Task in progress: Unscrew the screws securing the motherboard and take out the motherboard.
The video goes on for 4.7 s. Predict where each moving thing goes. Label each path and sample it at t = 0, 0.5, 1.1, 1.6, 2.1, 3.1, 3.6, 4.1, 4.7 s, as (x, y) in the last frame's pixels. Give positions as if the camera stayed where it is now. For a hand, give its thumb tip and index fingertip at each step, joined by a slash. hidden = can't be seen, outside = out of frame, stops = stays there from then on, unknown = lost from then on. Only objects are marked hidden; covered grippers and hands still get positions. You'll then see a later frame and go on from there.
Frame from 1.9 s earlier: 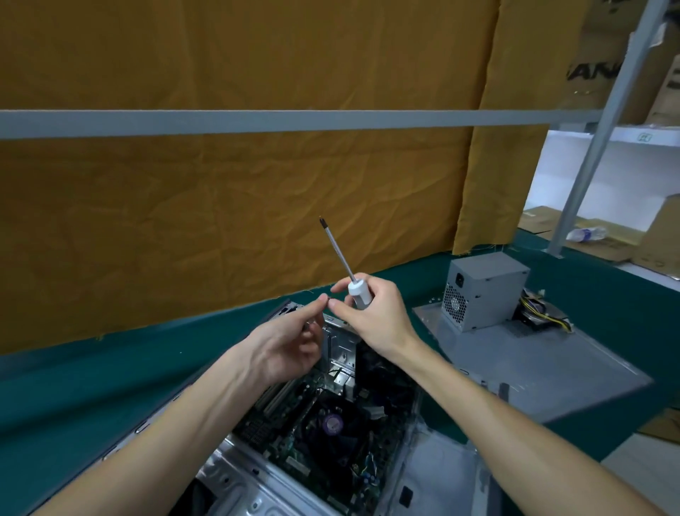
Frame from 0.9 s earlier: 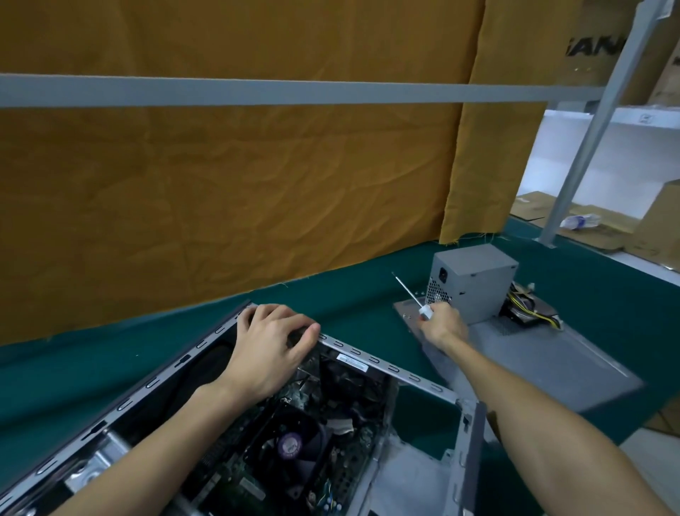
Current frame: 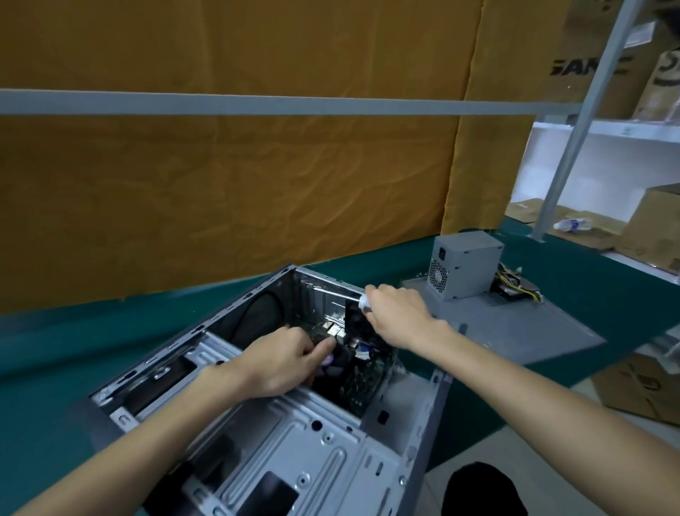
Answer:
white and grey screwdriver: (361, 302) (360, 287) (395, 298) (403, 289) (379, 302) (372, 303) (377, 310) (374, 307) (429, 218)
open computer case: (282, 410) (270, 380) (273, 372) (274, 358) stops
left hand: (335, 337)/(298, 380) (303, 305)/(268, 333) (354, 288)/(355, 266) (383, 336)/(378, 338) (378, 343)/(366, 342) (359, 350)/(364, 349) (369, 358)/(375, 352) (373, 357)/(366, 331) (376, 355)/(372, 347)
right hand: (364, 304)/(370, 300) (379, 296)/(374, 297) (401, 304)/(405, 306) (391, 285)/(406, 269) (367, 307)/(379, 295) (357, 300)/(379, 288) (380, 317)/(369, 294) (373, 314)/(368, 296) (442, 214)/(443, 224)

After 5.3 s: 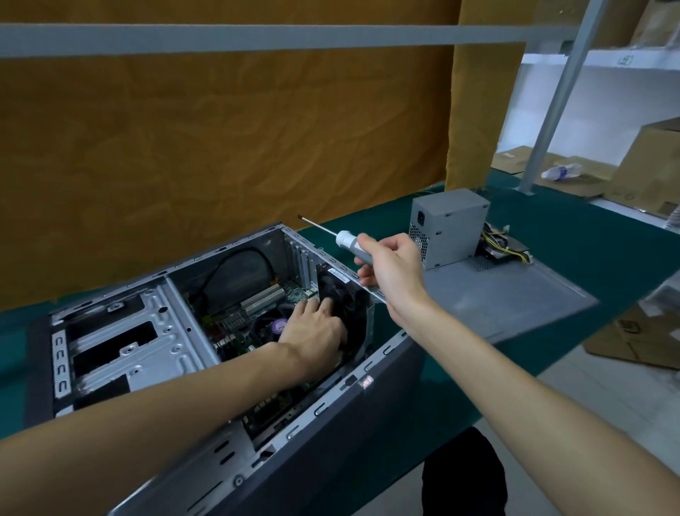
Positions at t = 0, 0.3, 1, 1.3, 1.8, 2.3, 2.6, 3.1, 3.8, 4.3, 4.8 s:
white and grey screwdriver: (346, 240) (342, 244) (340, 245) (339, 245) (345, 240) (356, 235) (368, 238) (368, 237) (368, 238) (371, 238) (335, 249)
left hand: (340, 340)/(347, 338) (345, 345)/(345, 348) (346, 343)/(351, 344) (346, 342)/(343, 341) (342, 338)/(335, 340) (344, 338)/(335, 340) (347, 339)/(335, 341) (345, 339)/(333, 342) (342, 340)/(332, 343) (343, 342)/(340, 344) (311, 262)/(318, 269)
right hand: (363, 237)/(376, 248) (359, 239)/(373, 249) (358, 240)/(373, 249) (358, 240)/(371, 249) (364, 241)/(357, 240) (369, 245)/(365, 234) (375, 242)/(366, 236) (370, 237)/(367, 235) (371, 236)/(368, 235) (373, 238)/(370, 235) (322, 268)/(323, 270)

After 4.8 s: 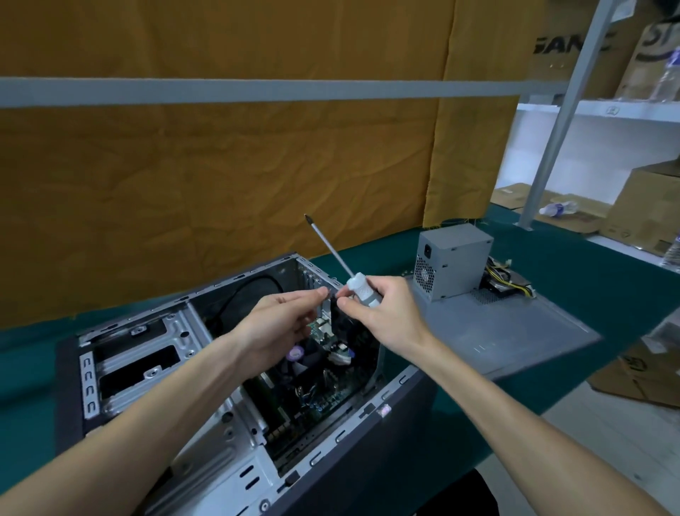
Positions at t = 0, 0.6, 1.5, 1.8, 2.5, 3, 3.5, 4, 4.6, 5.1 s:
white and grey screwdriver: (356, 281) (406, 256) (439, 298) (435, 305) (440, 310) stops
open computer case: (236, 388) (236, 388) (236, 388) (236, 388) (249, 394) (272, 397) (279, 396) (276, 400) (287, 390) (300, 377)
left hand: (330, 293)/(335, 298) (346, 271)/(355, 274) (345, 280)/(350, 289) (344, 281)/(350, 287) (240, 359)/(274, 335) (262, 354)/(253, 303) (265, 346)/(293, 322) (349, 345)/(330, 338) (289, 321)/(329, 275) (352, 329)/(363, 331)
right hand: (340, 298)/(341, 300) (387, 271)/(391, 275) (440, 305)/(442, 301) (434, 307)/(444, 302) (348, 303)/(351, 287) (380, 321)/(396, 287) (399, 330)/(404, 300) (352, 292)/(353, 262) (410, 301)/(416, 295) (396, 312)/(415, 308)

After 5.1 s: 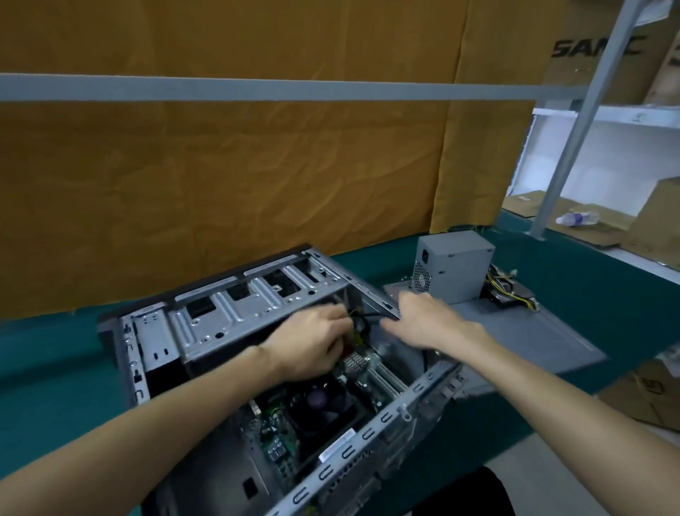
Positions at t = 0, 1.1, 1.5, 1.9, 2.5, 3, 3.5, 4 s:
left hand: (335, 333)/(347, 335) (345, 323)/(342, 333) stops
right hand: (383, 318)/(404, 315) (351, 286)/(368, 295) (350, 288)/(368, 295) (349, 288)/(367, 294) (350, 291)/(368, 294) (357, 274)/(365, 295) stops

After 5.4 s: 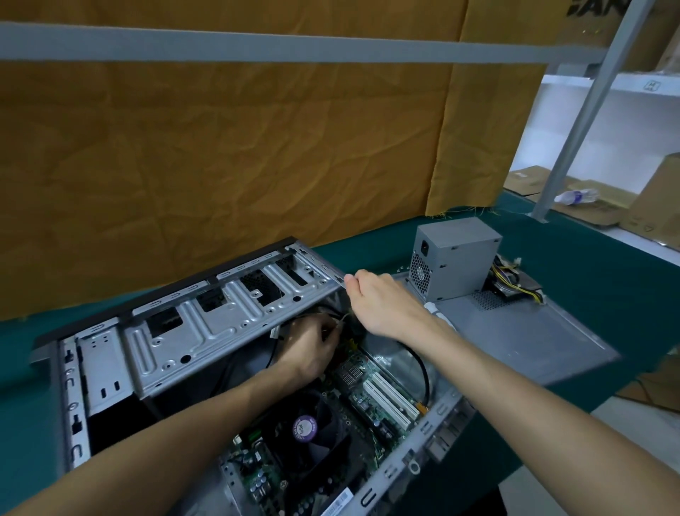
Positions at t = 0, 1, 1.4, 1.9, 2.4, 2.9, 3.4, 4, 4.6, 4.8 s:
black cable with connector: hidden (254, 379) (264, 379) (185, 378) (179, 337) (173, 347) (175, 329) (229, 318) (192, 323) (189, 346)
left hand: (340, 325)/(336, 340) (224, 414)/(218, 425) (252, 393)/(267, 376) (234, 297)/(241, 303) (193, 250)/(198, 246) (170, 269)/(166, 254) (205, 243)/(239, 231) (271, 257)/(308, 241) (200, 258)/(215, 253) (210, 258)/(200, 256)
right hand: (349, 271)/(361, 298) (339, 343)/(342, 348) (320, 351)/(329, 354) (237, 340)/(237, 351) (327, 222)/(306, 231) (351, 291)/(372, 297) (359, 301)/(378, 303) (359, 300)/(376, 295) (364, 296)/(378, 296) (373, 298)/(380, 304)

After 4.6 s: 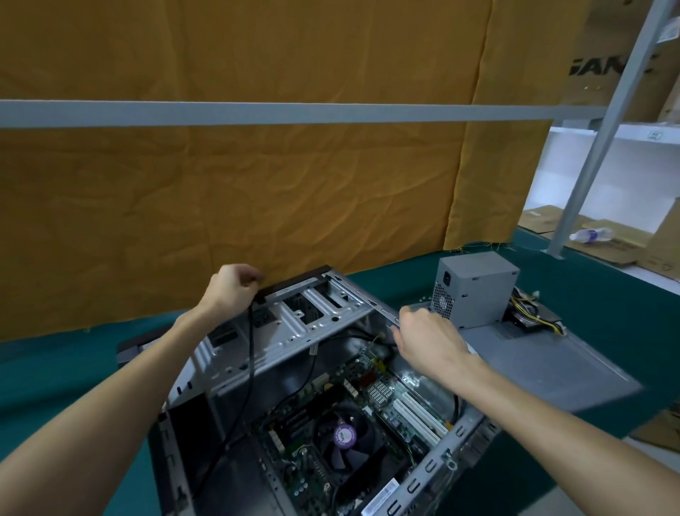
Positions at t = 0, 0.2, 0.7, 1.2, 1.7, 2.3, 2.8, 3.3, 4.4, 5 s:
open computer case: (303, 404) (304, 403) (274, 399) (275, 417) stops
black cable with connector: (251, 335) (249, 354) (217, 377) stops
left hand: (250, 281)/(262, 278) (259, 281)/(248, 280) (281, 340)/(307, 297) (339, 367)/(332, 373) (345, 356)/(338, 347) (342, 348)/(337, 347) stops
right hand: (395, 319)/(407, 319) (403, 321)/(410, 326) (353, 306)/(365, 306) (346, 309)/(368, 313) stops

